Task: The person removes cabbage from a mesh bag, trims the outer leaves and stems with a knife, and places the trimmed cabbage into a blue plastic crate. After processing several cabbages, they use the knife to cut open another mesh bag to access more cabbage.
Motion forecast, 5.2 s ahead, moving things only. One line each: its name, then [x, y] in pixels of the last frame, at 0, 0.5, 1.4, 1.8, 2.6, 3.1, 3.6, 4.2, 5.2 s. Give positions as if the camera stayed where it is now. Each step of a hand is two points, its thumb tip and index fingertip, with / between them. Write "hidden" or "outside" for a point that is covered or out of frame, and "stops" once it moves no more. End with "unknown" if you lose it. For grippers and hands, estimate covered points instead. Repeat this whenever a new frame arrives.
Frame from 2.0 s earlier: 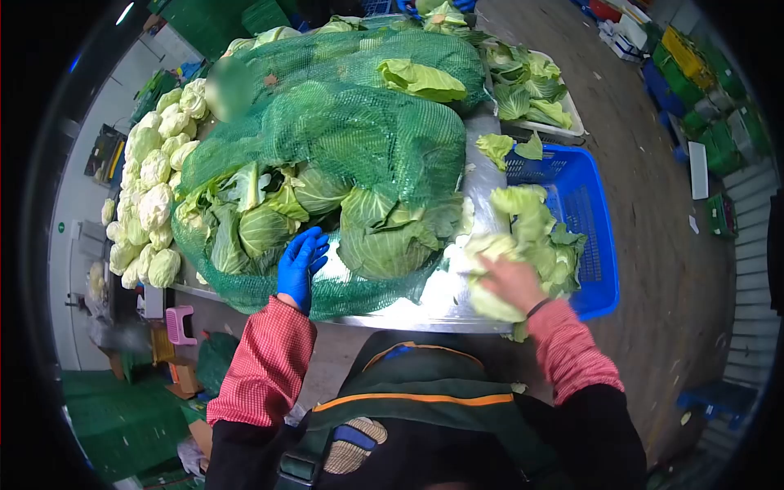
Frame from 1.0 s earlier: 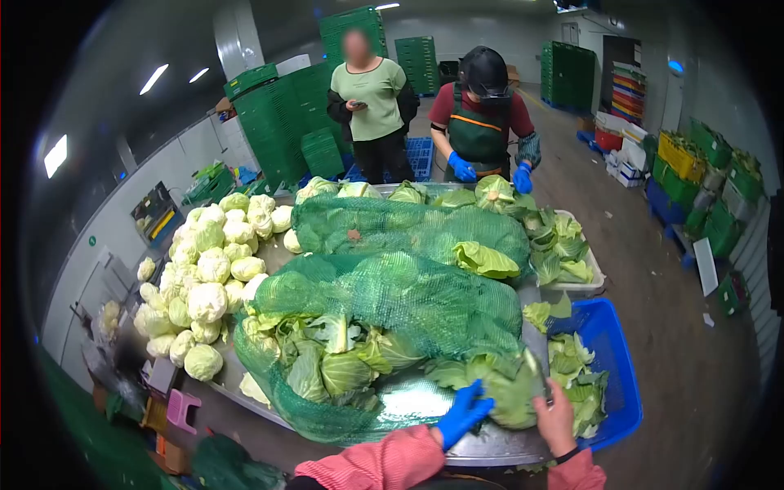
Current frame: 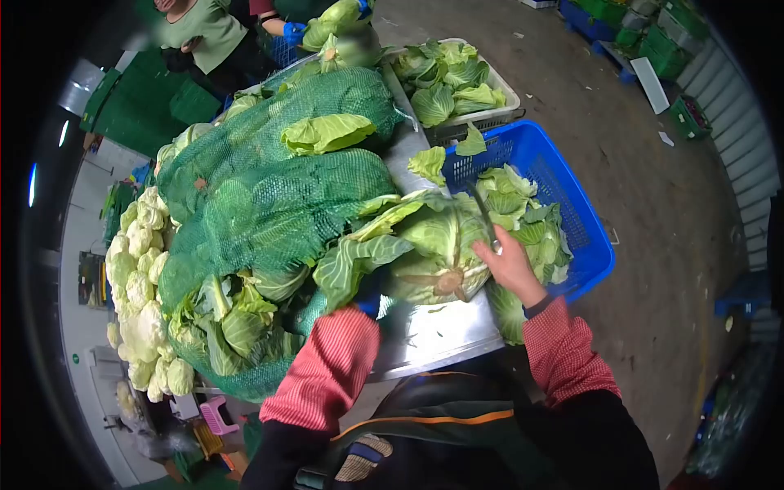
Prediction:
curved knife: [484, 216] [479, 259] [458, 265] [454, 270] [438, 267] [441, 282] [419, 275] hidden hidden
large cabbage head: [435, 251] [436, 273] [428, 271] [427, 276] [411, 285] [394, 296] [397, 296] [398, 309] [441, 313]
cabbage stem end with outer leaves: hidden hidden hidden hidden hidden [405, 222] [407, 230] [451, 242] [530, 247]
left hand: [398, 264]/[382, 241] [439, 310]/[382, 250] [439, 285]/[391, 243] [435, 275]/[383, 231] [408, 261]/[369, 226] [379, 274]/[358, 235] [391, 270]/[367, 235] [395, 326]/[363, 270] [422, 295]/[391, 273]
right hand: [475, 244]/[484, 227] [485, 282]/[486, 276] [474, 295]/[476, 292] [473, 294]/[475, 290] [459, 286]/[458, 279] [476, 301]/[473, 295] [427, 298]/[434, 269] [468, 252]/[475, 244] [471, 309]/[482, 274]

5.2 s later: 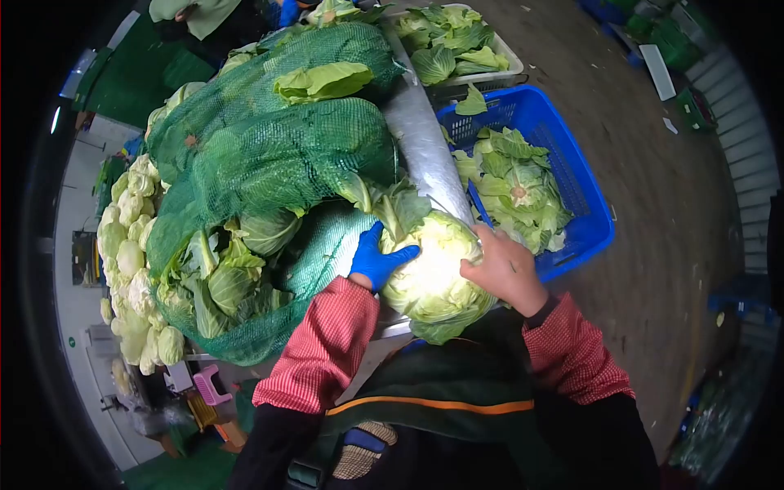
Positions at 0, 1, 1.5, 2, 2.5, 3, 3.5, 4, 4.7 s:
curved knife: hidden [476, 168] [480, 185] [484, 201] [486, 217] [470, 189] [477, 155] [440, 190] hidden
large cabbage head: [435, 267] [398, 239] [434, 257] [437, 242] [438, 244] [442, 247] [420, 259] [438, 262] [428, 266]
left hand: [415, 248]/[383, 227] [385, 260]/[346, 242] [417, 245]/[397, 218] [421, 242]/[387, 222] [429, 245]/[386, 222] [434, 261]/[387, 221] [412, 241]/[387, 212] [435, 245]/[394, 203] [413, 281]/[379, 233]
right hand: [467, 263]/[480, 228] [475, 208]/[498, 183] [483, 243]/[488, 223] [501, 261]/[509, 261] [495, 240]/[503, 241] [481, 207]/[487, 198] [480, 186]/[492, 175] [461, 205]/[466, 197] [480, 243]/[475, 240]

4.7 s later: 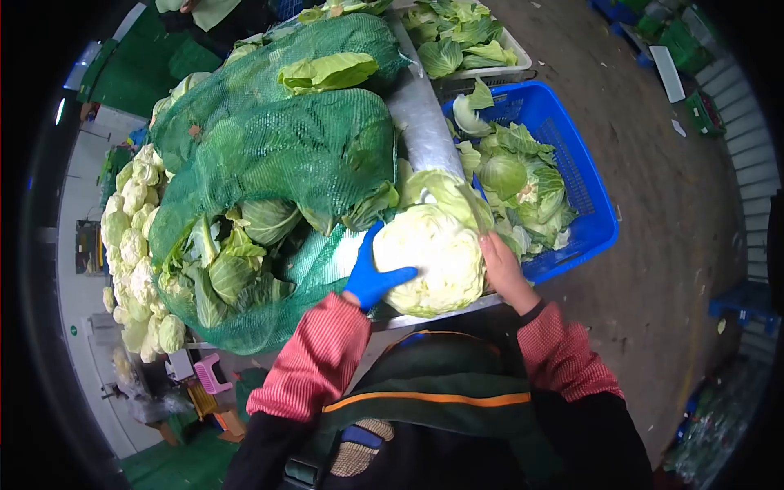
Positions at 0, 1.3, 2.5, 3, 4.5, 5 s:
curved knife: hidden [457, 213] [476, 203] [501, 179] [495, 185] [460, 146]
large cabbage head: [429, 260] [421, 240] [442, 260] [430, 255] [386, 232] [419, 233]
left hand: [413, 274]/[381, 225] [408, 237]/[370, 212] [435, 235]/[406, 207] [390, 254]/[382, 229] [321, 258]/[358, 213] [344, 239]/[367, 208]
right hand: [482, 238]/[477, 235] [477, 239]/[486, 233] [479, 249]/[492, 215] [504, 213]/[520, 203] [482, 226]/[495, 196] [481, 170]/[444, 184]

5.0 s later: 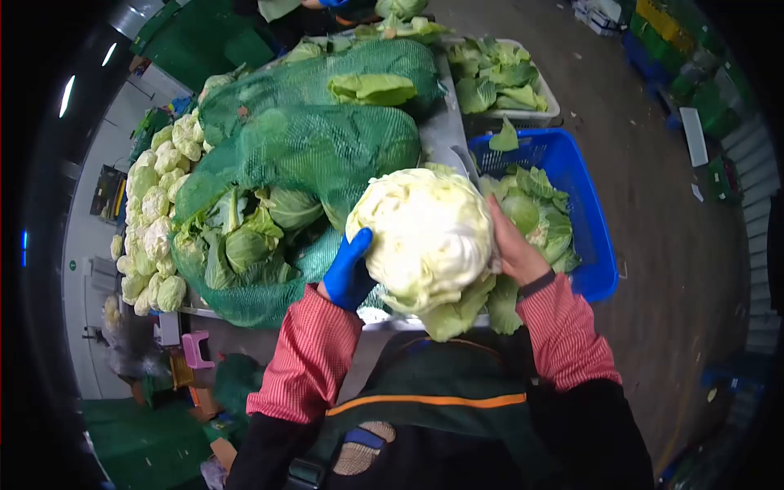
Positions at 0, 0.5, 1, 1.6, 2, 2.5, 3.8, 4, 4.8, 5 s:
curved knife: [472, 171] [469, 213] [467, 258] [468, 220] [468, 196] hidden [472, 204] [469, 206] [455, 211] [460, 207]
large cabbage head: [423, 239] [445, 267] [433, 258] [429, 256] [439, 260] [400, 231] [383, 265] [390, 250] [406, 259] [402, 259]
left hand: [357, 226]/[383, 209] [433, 265]/[404, 229] [417, 250]/[392, 238] [421, 253]/[390, 237] [430, 267]/[393, 238] [380, 253]/[351, 228] [366, 250]/[385, 224] [334, 237]/[380, 211] [388, 259]/[374, 243] [382, 259]/[378, 243]
right hand: [486, 194]/[454, 203] [473, 237]/[478, 223] [492, 281]/[498, 283] [477, 240]/[488, 222] [476, 206]/[477, 199] [455, 211]/[481, 179] [480, 246]/[491, 233] [451, 281]/[457, 205] [461, 237]/[465, 230] [457, 237]/[460, 231]

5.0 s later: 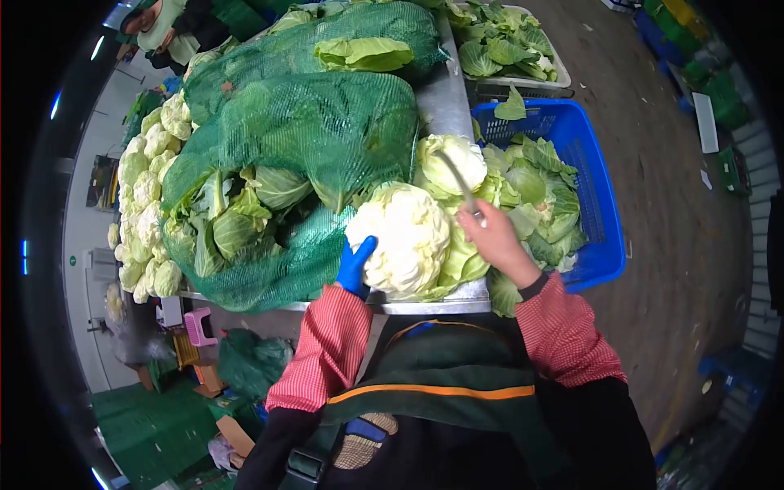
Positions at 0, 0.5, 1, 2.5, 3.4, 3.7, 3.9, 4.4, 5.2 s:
curved knife: [462, 184] [442, 170] [479, 158] [498, 179] [503, 202] [562, 142] [455, 178] [507, 135] [471, 166]
large cabbage head: [398, 239] [400, 248] [419, 252] [404, 219] [422, 226] [433, 240] [442, 255] [451, 265] [380, 232]
pale cabbage leaf: hidden hidden hidden hidden [487, 267] [530, 176] hidden hidden hidden
left hand: [376, 241]/[373, 222] [362, 266]/[365, 220] [368, 262]/[384, 227] [382, 241]/[350, 215] [379, 234]/[393, 219] [398, 246]/[396, 220] [427, 270]/[406, 210] [412, 276]/[417, 207] [391, 212]/[405, 179]
right hand: [458, 218]/[462, 210] [456, 220]/[454, 191] [484, 205]/[487, 189] [474, 223]/[484, 211] [488, 254]/[488, 230] [534, 178]/[536, 162] [472, 227]/[484, 172] [499, 174]/[491, 182] [454, 224]/[472, 169]

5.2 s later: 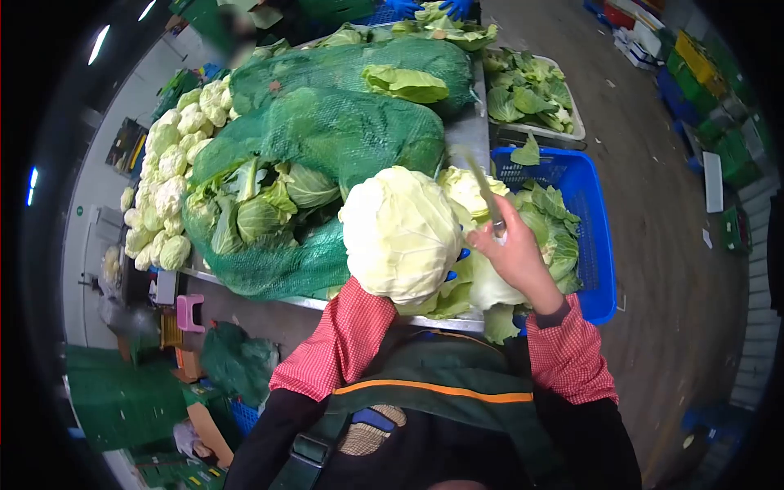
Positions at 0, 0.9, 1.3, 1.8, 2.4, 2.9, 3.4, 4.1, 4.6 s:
curved knife: [485, 192] [213, 188] [189, 189] [174, 199] [231, 229] [339, 203] [446, 186] [351, 137] [344, 159]
large cabbage head: [401, 235] [217, 246] [145, 225] [132, 210] [132, 210] hidden hidden hidden hidden
open green mesh bag of cabbages: [306, 165] [306, 165] [306, 165] [306, 165] [306, 165] [306, 165] [341, 170] [327, 177] [326, 179]
pile of pale cabbage leaves: [472, 233] [472, 233] [472, 233] [472, 233] [472, 233] [482, 240] [528, 220] stops
left hand: [415, 218]/[429, 195] [187, 261]/[203, 239] [132, 243]/[143, 233] [136, 206]/[144, 209] [155, 233]/[165, 222] [329, 224]/[335, 207] [386, 101]/[389, 88] [324, 119]/[319, 110] [285, 165]/[280, 157]
right hand: [465, 237]/[485, 196] [216, 227]/[231, 215] [193, 215]/[197, 208] [175, 217]/[180, 217] [226, 237]/[224, 220] [456, 269]/[460, 254] [442, 219]/[446, 208] [351, 161]/[359, 162] [337, 182]/[344, 192]

